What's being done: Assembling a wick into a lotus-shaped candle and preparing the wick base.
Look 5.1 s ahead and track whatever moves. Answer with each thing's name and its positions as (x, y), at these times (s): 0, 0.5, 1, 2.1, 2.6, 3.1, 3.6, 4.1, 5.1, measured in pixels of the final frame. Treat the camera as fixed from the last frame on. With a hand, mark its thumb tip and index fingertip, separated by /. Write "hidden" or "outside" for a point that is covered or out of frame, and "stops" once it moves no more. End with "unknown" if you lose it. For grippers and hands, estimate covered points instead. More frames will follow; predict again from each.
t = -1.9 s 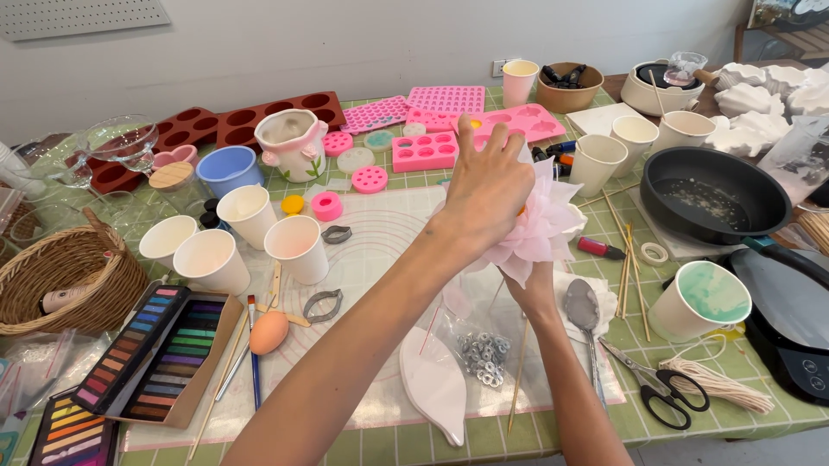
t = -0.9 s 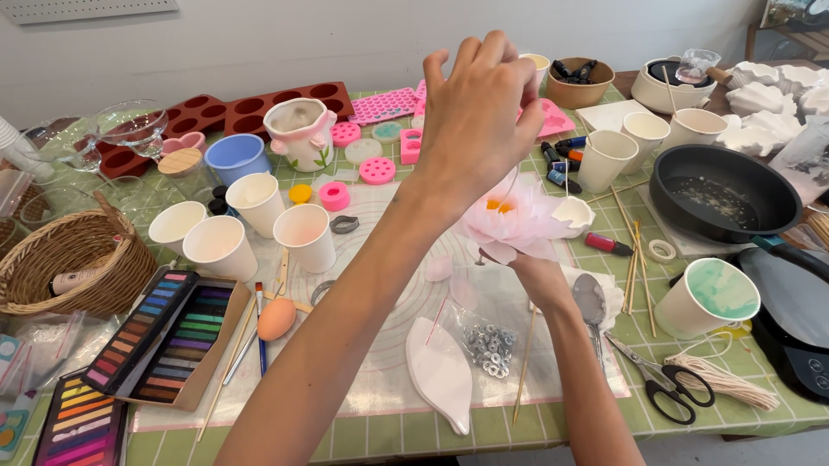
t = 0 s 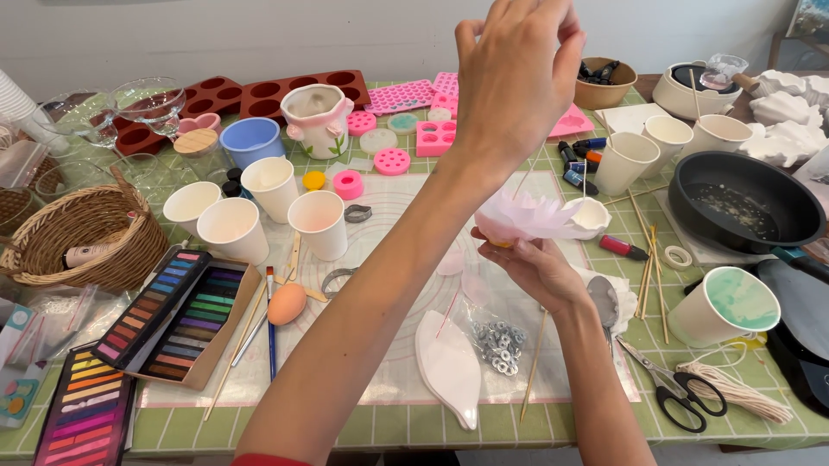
pink lotus-shaped candle: (522, 219) (526, 217) (533, 221) (511, 217) (497, 227) (490, 233) (492, 233) (518, 218) (509, 219)
white candle wick: (528, 171) (532, 172) hidden (459, 233) (456, 234) (447, 245) (446, 245) (469, 228) (458, 238)
left hand: (577, 36)/(567, 36) (599, 47)/(591, 58) (622, 77)/(613, 83) (462, 248)/(459, 225) (387, 253)/(369, 234) (440, 255)/(417, 233) (445, 257)/(428, 238) (415, 247)/(440, 243) (417, 235)/(460, 230)
right hand: (523, 242)/(492, 218) (522, 241)/(490, 221) (515, 245)/(503, 215) (499, 246)/(503, 214) (479, 252)/(494, 217) (473, 259)/(485, 226) (478, 255)/(488, 222) (501, 251)/(512, 229) (492, 253)/(497, 226)

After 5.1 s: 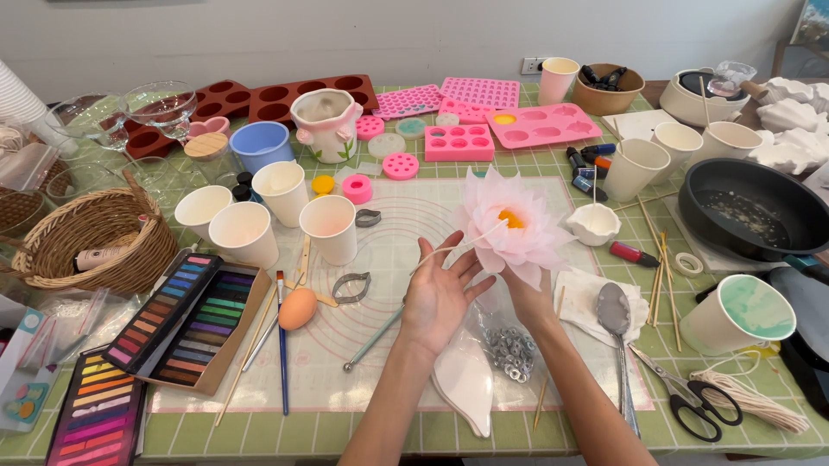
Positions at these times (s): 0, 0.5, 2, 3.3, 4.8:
pink lotus-shaped candle: (512, 225) (490, 248) stops
white candle wick: (460, 243) (454, 268) (448, 268) (468, 237) (394, 237)
left hand: (419, 241)/(462, 236) (425, 254)/(456, 239) (438, 281)/(431, 270) (466, 244)/(464, 228) (467, 250)/(465, 247)
right hand: (494, 259)/(499, 232) (480, 269)/(490, 234) (486, 258)/(490, 228) (469, 268)/(475, 244) (470, 268)/(479, 249)

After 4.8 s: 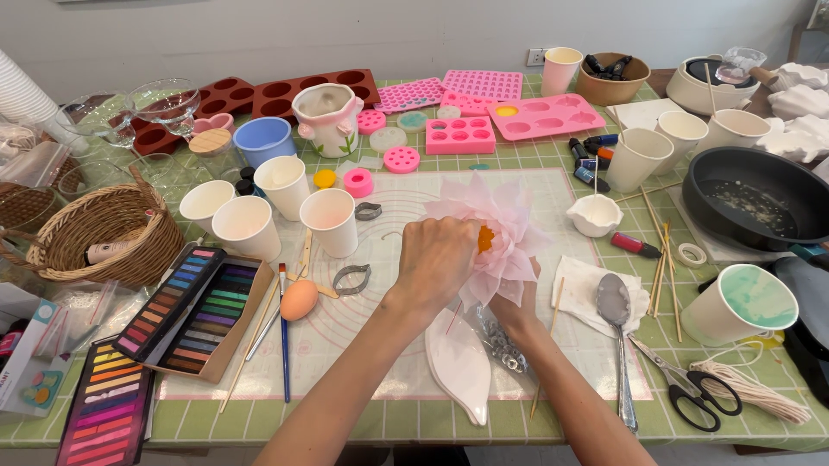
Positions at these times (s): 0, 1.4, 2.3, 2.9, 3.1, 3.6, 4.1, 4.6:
pink lotus-shaped candle: (492, 241) (491, 240) (491, 243) (482, 247) (480, 251) (473, 254) stops
white candle wick: (391, 233) (387, 237) hidden hidden hidden hidden (376, 213) hidden
left hand: (465, 245)/(463, 242) (462, 243)/(463, 241) (461, 222)/(459, 219) (458, 223)/(464, 212) (462, 221)/(470, 211) (455, 230)/(462, 218) (454, 234)/(458, 218) (445, 234)/(454, 229)
right hand: (469, 264)/(478, 244) (470, 266)/(476, 252) (464, 263)/(477, 228) (462, 266)/(465, 241) (458, 271)/(460, 246) (458, 280)/(457, 253) (461, 280)/(462, 246) (462, 280)/(463, 247)

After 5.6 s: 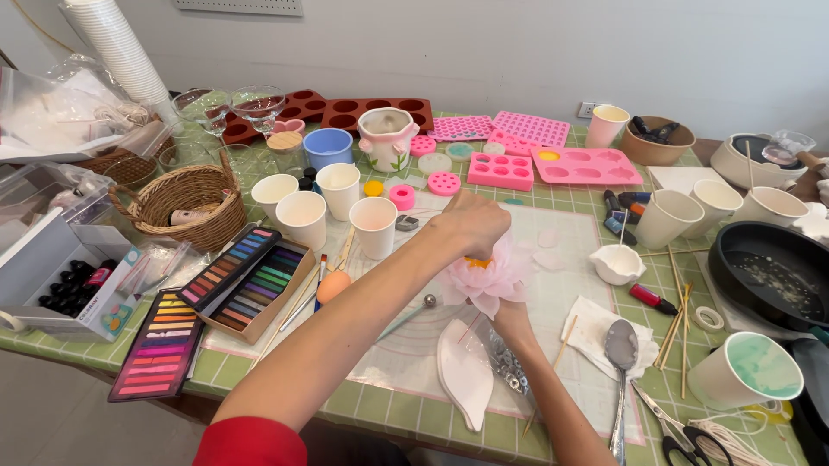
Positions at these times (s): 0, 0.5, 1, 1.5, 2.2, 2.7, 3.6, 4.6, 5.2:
pink lotus-shaped candle: (486, 268) (483, 265) (489, 262) (495, 254) (496, 271) (492, 270) (498, 265) (503, 295) (490, 279)
white candle wick: hidden hidden hidden hidden (510, 224) (411, 221) (419, 220) hidden hidden
left hand: (469, 249)/(476, 238) (462, 242)/(470, 236) (465, 245)/(470, 241) (476, 236)/(481, 231) (482, 258)/(491, 249) (475, 254)/(483, 246) (485, 247)/(493, 243) (475, 280)/(475, 270) (466, 258)/(478, 248)
right hand: (471, 285)/(471, 272) (467, 282)/(470, 263) (472, 282)/(483, 253) (486, 283)/(490, 248) (507, 324)/(477, 278) (508, 321)/(473, 278) (518, 311)/(474, 267) (500, 328)/(507, 288) (475, 294)/(467, 252)

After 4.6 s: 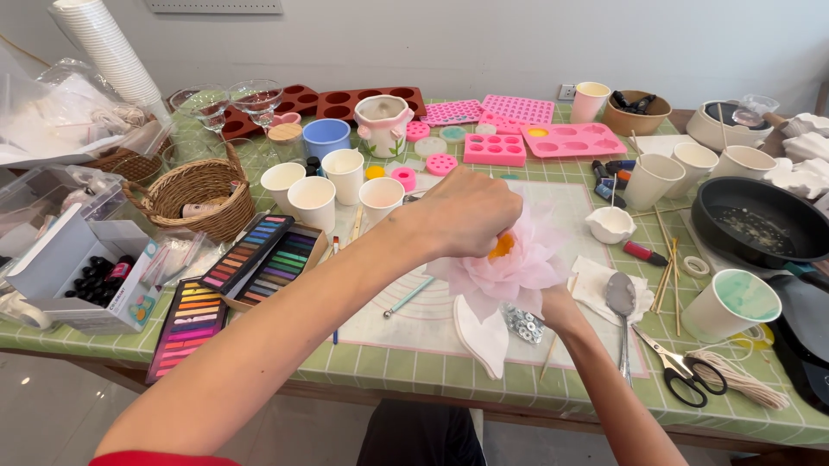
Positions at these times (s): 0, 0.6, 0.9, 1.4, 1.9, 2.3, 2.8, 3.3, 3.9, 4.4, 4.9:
pink lotus-shaped candle: (503, 255) (492, 236) (486, 238) (484, 229) (488, 227) (493, 221) (490, 216) (469, 210) (456, 187) (461, 203) (449, 217)
white candle wick: hidden hidden hidden (474, 211) (479, 208) (481, 202) (465, 246) (442, 254) (403, 262) (351, 316) (344, 316)
left hand: (480, 234)/(479, 226) (469, 220)/(479, 211) (460, 225)/(471, 213) (468, 211)/(469, 199) (472, 197)/(485, 196) (464, 176)/(475, 163) (464, 254)/(454, 242) (436, 274)/(441, 268) (379, 302)/(381, 297) (342, 345)/(352, 340) (333, 353)/(344, 347)
right hand: (502, 284)/(506, 249) (480, 248)/(469, 216) (473, 242)/(463, 215) (477, 235)/(466, 208) (475, 233)/(465, 210) (489, 232)/(476, 208) (479, 236)/(475, 210) (456, 238)/(449, 211) (441, 211)/(434, 187) (454, 219)/(452, 196) (439, 240)/(433, 213)

